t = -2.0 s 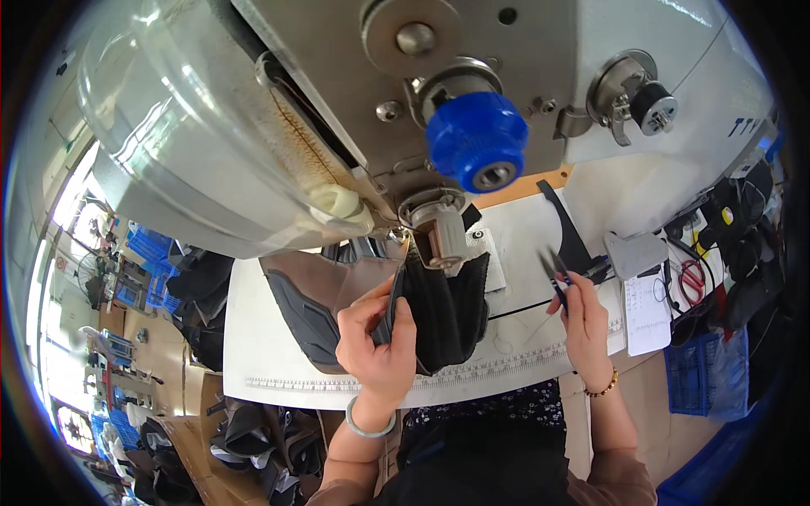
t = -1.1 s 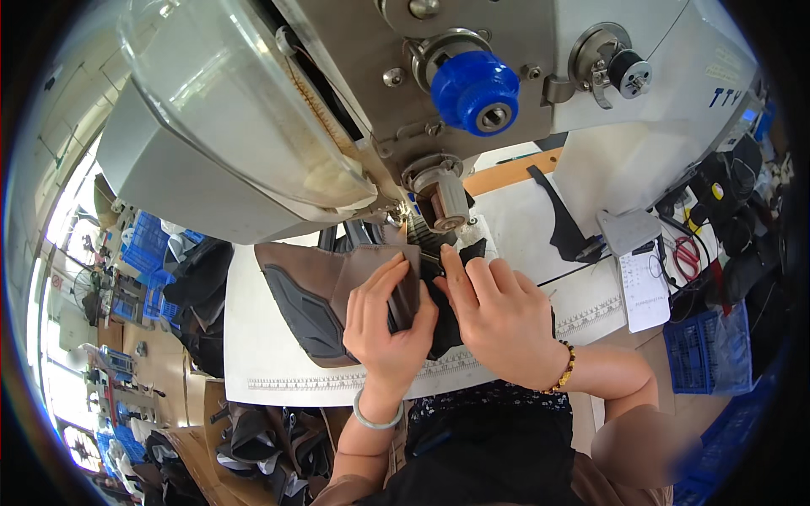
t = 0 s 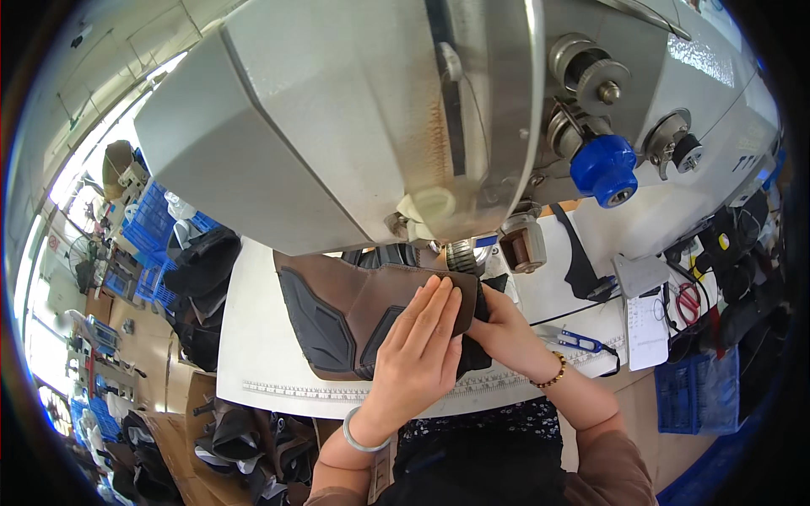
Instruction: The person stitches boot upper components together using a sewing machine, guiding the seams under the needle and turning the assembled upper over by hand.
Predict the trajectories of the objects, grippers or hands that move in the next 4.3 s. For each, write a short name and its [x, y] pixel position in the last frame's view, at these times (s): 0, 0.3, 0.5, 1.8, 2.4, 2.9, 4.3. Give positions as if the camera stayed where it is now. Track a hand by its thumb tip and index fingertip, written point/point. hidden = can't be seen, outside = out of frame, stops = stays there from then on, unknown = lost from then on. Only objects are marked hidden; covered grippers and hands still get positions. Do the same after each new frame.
brown and black boot upper: [367, 314] [366, 315] [363, 321] [364, 307] [361, 303] [360, 298] [354, 286]
left hand: [446, 336]/[454, 293] [454, 332]/[454, 292] [457, 330]/[454, 296] [457, 318]/[451, 280] [453, 307]/[449, 273] [444, 305]/[444, 274] [446, 311]/[443, 272]
right hand: [451, 325]/[442, 295] [454, 325]/[444, 308] [460, 328]/[445, 313] [454, 320]/[444, 312] [449, 323]/[441, 318] [432, 334]/[431, 308] [439, 339]/[434, 327]

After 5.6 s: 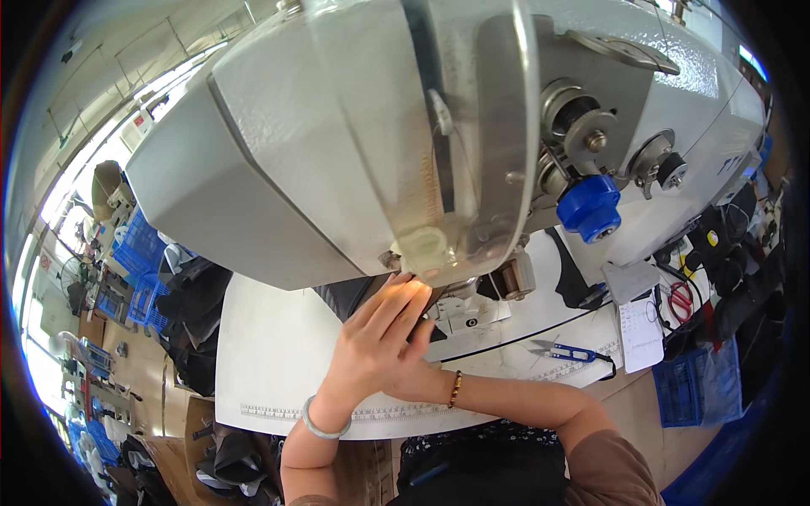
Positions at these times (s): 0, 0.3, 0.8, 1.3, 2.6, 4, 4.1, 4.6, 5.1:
brown and black boot upper: [357, 296] [362, 299] [419, 331] [406, 328] [405, 322] [354, 341] [347, 340] [347, 353] [346, 348]
left hand: [418, 321]/[429, 293] [411, 316]/[421, 292] [408, 311]/[422, 302] [404, 300]/[417, 293] [383, 305]/[399, 273] [434, 338]/[420, 309] [418, 341]/[412, 309] [433, 349]/[433, 304] [427, 349]/[434, 310]
right hand: [373, 371]/[358, 352] [440, 370]/[421, 356] [479, 281]/[468, 276] [490, 294]/[478, 281] [487, 269]/[477, 265] [465, 310]/[440, 309] [451, 321]/[433, 312] [449, 325]/[436, 318] [437, 370]/[438, 350]

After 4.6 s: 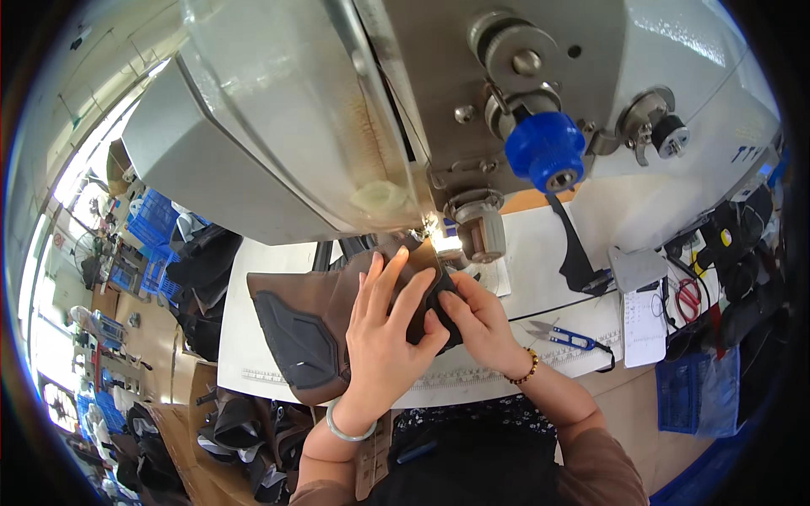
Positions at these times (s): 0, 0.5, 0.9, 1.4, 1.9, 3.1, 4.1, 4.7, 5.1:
brown and black boot upper: [339, 316] [340, 311] [336, 311] [339, 303] [334, 292] [347, 290] [378, 366] [382, 357] [376, 358]
left hand: [426, 318]/[427, 272] [420, 318]/[428, 278] [422, 304]/[428, 277] [414, 300]/[420, 275] [413, 288]/[413, 260] [406, 348]/[384, 266] [415, 278]/[412, 233] [423, 262]/[417, 240] [412, 261]/[414, 230]
right hand: [443, 295]/[432, 287] [429, 340]/[432, 321] [435, 330]/[429, 312] [427, 328]/[423, 314] [424, 313]/[419, 301] [429, 299]/[430, 302] [469, 262]/[456, 266] [474, 282]/[465, 274] [475, 283]/[464, 270]

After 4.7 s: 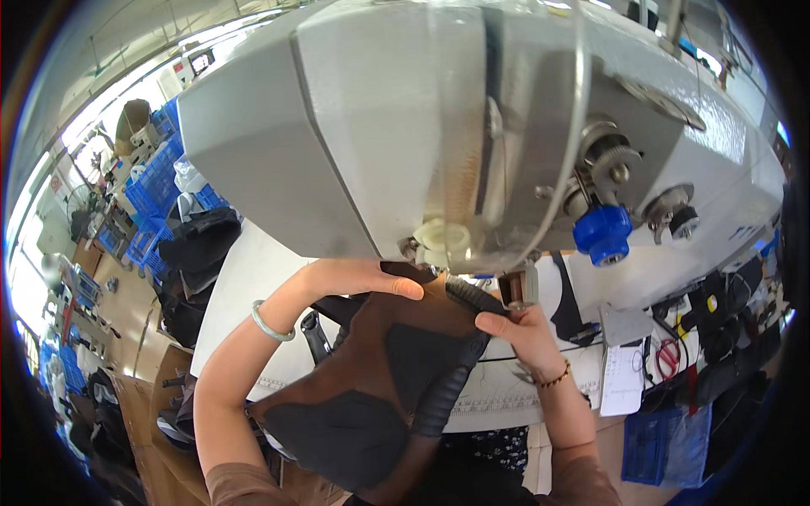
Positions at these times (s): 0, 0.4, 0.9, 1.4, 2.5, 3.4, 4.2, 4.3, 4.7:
brown and black boot upper: [377, 379] [370, 380] [383, 379] [371, 375] [353, 351] [364, 311] [355, 313] stops
right hand: [477, 320]/[468, 311] [476, 321]/[467, 306] [484, 314]/[484, 286] [477, 307]/[471, 291] [466, 305]/[459, 305] [463, 332]/[452, 311] [447, 320]/[445, 311] stops

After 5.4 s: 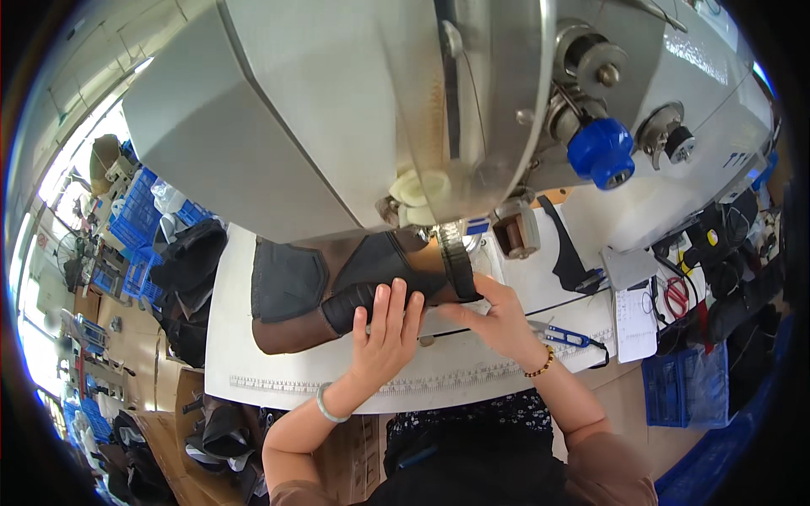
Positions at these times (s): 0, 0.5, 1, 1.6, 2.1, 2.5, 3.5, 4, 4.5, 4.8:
left hand: [415, 311]/[409, 292] [393, 309]/[413, 284] [394, 319]/[412, 288] [400, 321]/[414, 287] [402, 319]/[416, 290] [399, 312]/[410, 284] [401, 303]/[413, 272] [402, 303]/[413, 275] [402, 293]/[411, 261] [409, 290]/[423, 263]
right hand: [443, 309]/[445, 290] [432, 314]/[425, 302] [449, 296]/[434, 277] [445, 292]/[444, 286] [443, 289]/[447, 291] [441, 284]/[448, 290] [453, 284]/[440, 273] [447, 286]/[440, 282] [449, 279]/[441, 277] [451, 278]/[440, 277]

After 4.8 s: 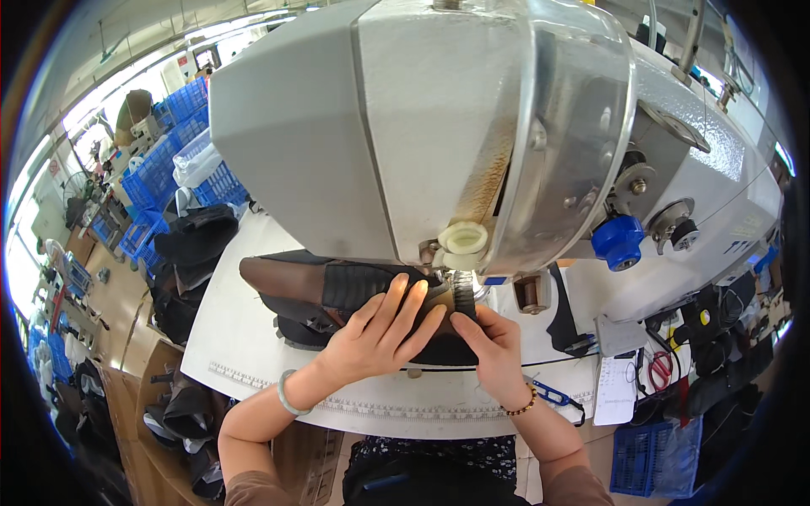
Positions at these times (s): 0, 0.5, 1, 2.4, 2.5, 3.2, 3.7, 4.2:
brown and black boot upper: [354, 301] [361, 303] [366, 302] [364, 304] [364, 301] [372, 296] stops
right hand: [456, 319]/[446, 316] [463, 311]/[449, 306] [472, 317]/[457, 313] [465, 314]/[457, 312] [465, 314]/[456, 308] [463, 314]/[451, 319] [466, 309]/[454, 317] [474, 315]/[460, 322]

